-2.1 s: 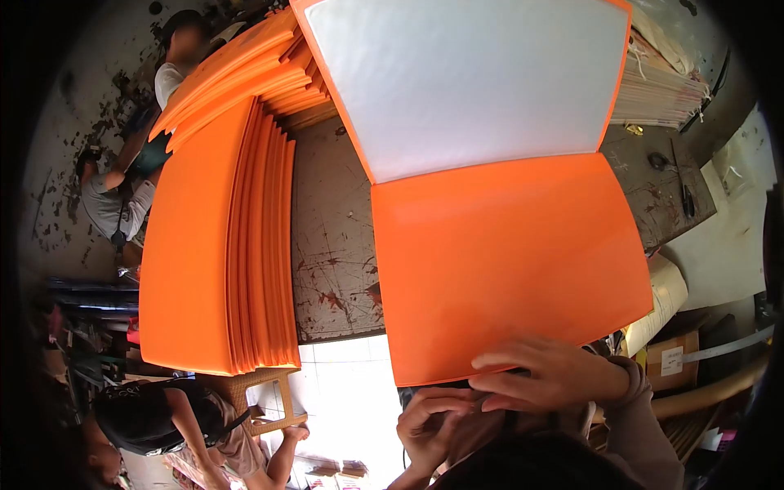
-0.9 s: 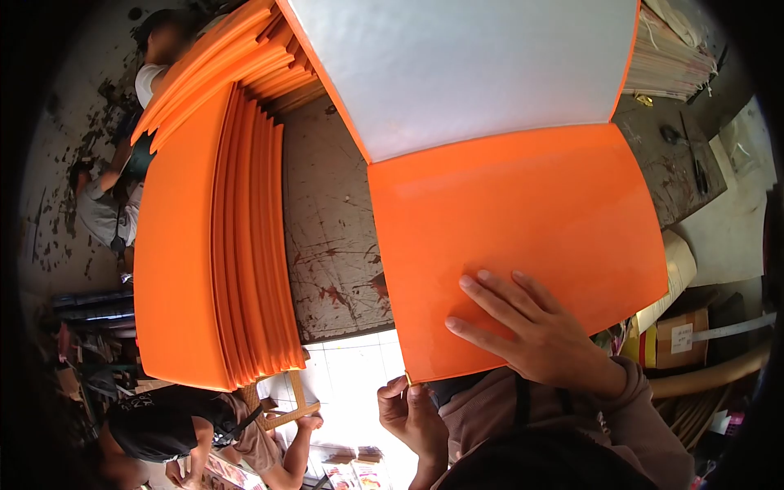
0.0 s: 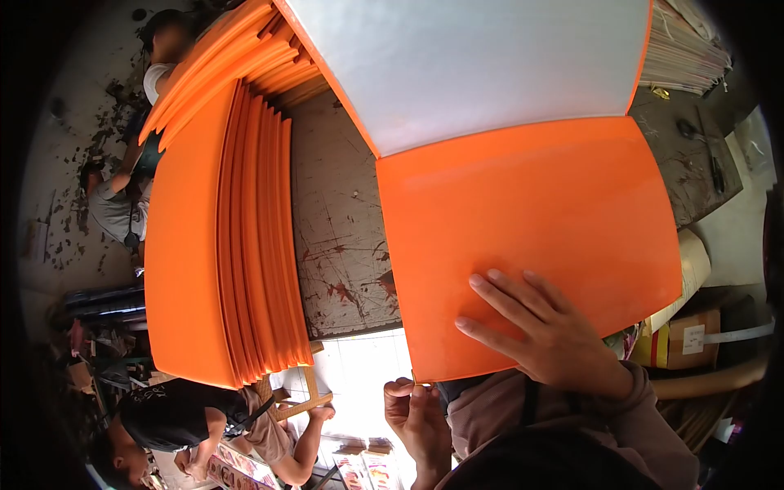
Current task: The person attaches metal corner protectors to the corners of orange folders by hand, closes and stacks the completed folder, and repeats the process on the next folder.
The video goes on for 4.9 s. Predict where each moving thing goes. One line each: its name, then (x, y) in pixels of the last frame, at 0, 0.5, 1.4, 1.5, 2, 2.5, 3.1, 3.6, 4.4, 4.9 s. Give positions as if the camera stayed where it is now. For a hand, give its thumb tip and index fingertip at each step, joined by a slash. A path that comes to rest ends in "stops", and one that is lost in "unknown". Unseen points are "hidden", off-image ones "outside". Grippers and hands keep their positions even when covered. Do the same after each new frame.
left hand: (415, 388)/(404, 391) (417, 386)/(408, 389) (415, 385)/(402, 384) (416, 383)/(403, 382) (419, 378)/(405, 370) (420, 375)/(405, 369) (426, 376)/(407, 365) (421, 376)/(408, 370) (421, 381)/(406, 372) (418, 375)/(410, 363)
right hand: (508, 347)/(473, 315) (509, 346)/(471, 318) (501, 355)/(470, 324) (500, 357)/(468, 327) (475, 346)/(454, 307) (468, 337)/(453, 300) (465, 336)/(454, 306) (467, 341)/(457, 306) (462, 339)/(455, 308) (461, 358)/(462, 313)

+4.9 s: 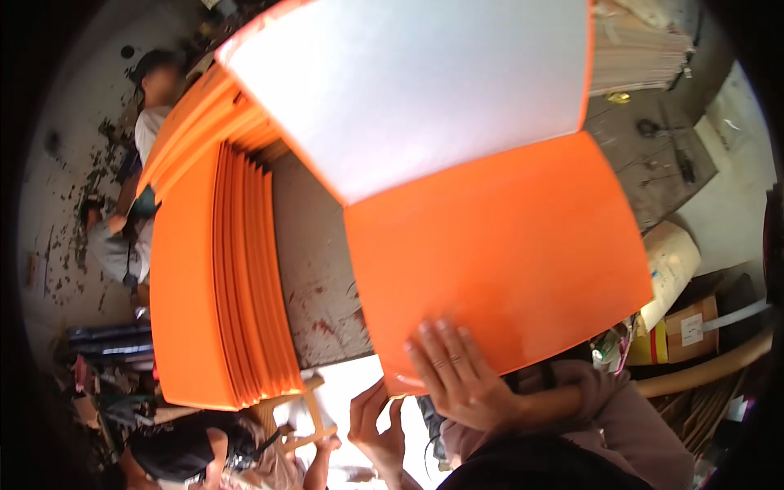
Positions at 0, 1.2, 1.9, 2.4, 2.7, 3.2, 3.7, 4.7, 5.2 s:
open orange folder with clear sleeves: (468, 164) (486, 155) (493, 144) (494, 151) (493, 152) (493, 152) (536, 109) (584, 67) (592, 63)
left hand: (396, 395)/(387, 385) (205, 150)/(237, 130) (267, 159)/(269, 146) (293, 160)/(276, 149) (295, 159)/(275, 148) (296, 157)/(275, 147) (268, 148)/(238, 141) outside outside
right hand: (430, 378)/(424, 338) (624, 98)/(623, 93) outside outside outside outside outside outside outside

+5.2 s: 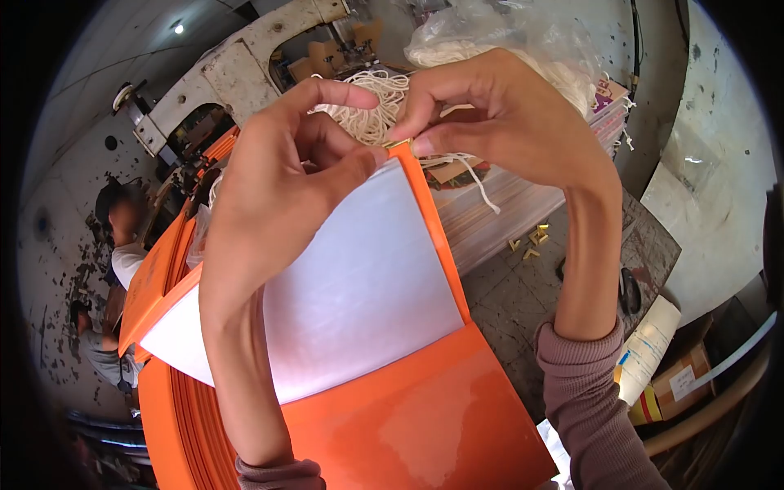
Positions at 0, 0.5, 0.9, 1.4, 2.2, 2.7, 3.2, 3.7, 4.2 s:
open orange folder with clear sleeves: (372, 371) (381, 380) (370, 395) (361, 394) (341, 390) (341, 390) (341, 390) (354, 374) (358, 371)
gold metal corner protector: hidden hidden hidden hidden hidden (423, 417) (333, 480) (196, 398) (115, 329)
left hand: (374, 161)/(367, 119) (369, 156)/(366, 130) (386, 195)/(370, 153) (389, 207)/(372, 159) (199, 404)/(187, 395) (246, 430)/(243, 426) (339, 482)/(325, 471) (193, 403)/(188, 394) (115, 337)/(109, 316)
right hand: (418, 149)/(415, 139) (420, 145)/(402, 134) (432, 137)/(410, 131) (421, 145)/(402, 136) (514, 248)/(525, 244) (428, 422)/(425, 414) outside/(335, 486) (488, 371)/(477, 361) (500, 366)/(490, 361)

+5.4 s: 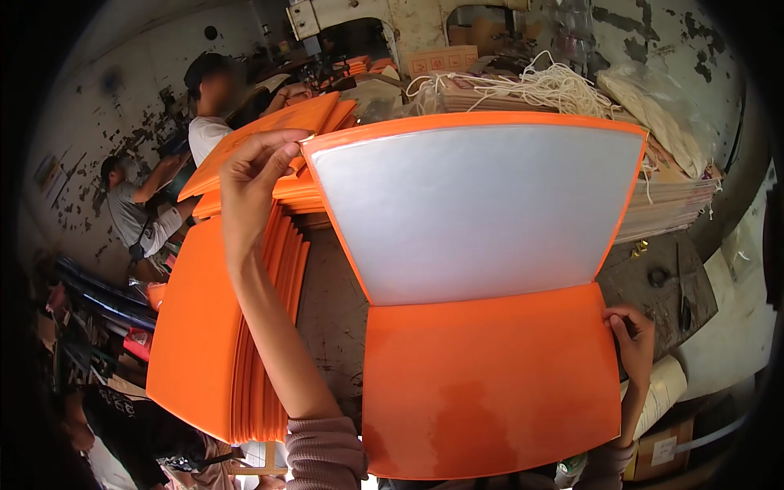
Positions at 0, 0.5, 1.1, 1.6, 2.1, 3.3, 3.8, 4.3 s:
open orange folder with clear sleeves: (485, 298) (486, 299) (483, 299) (474, 295) (473, 294) (481, 289) (482, 287) (497, 320)
left hand: (293, 145)/(300, 135) (300, 148)/(304, 139) (302, 155)/(302, 137) (300, 155)/(302, 139) (305, 156)/(307, 147) (291, 155)/(302, 147) (292, 166)/(301, 156) (136, 165)/(164, 102)
right hand: (613, 317)/(607, 314) (611, 318)/(607, 314) (485, 190)/(474, 157) (403, 140)/(413, 132) (400, 141)/(412, 134) (395, 147)/(400, 137) (395, 147)/(403, 146) (615, 300)/(618, 240)

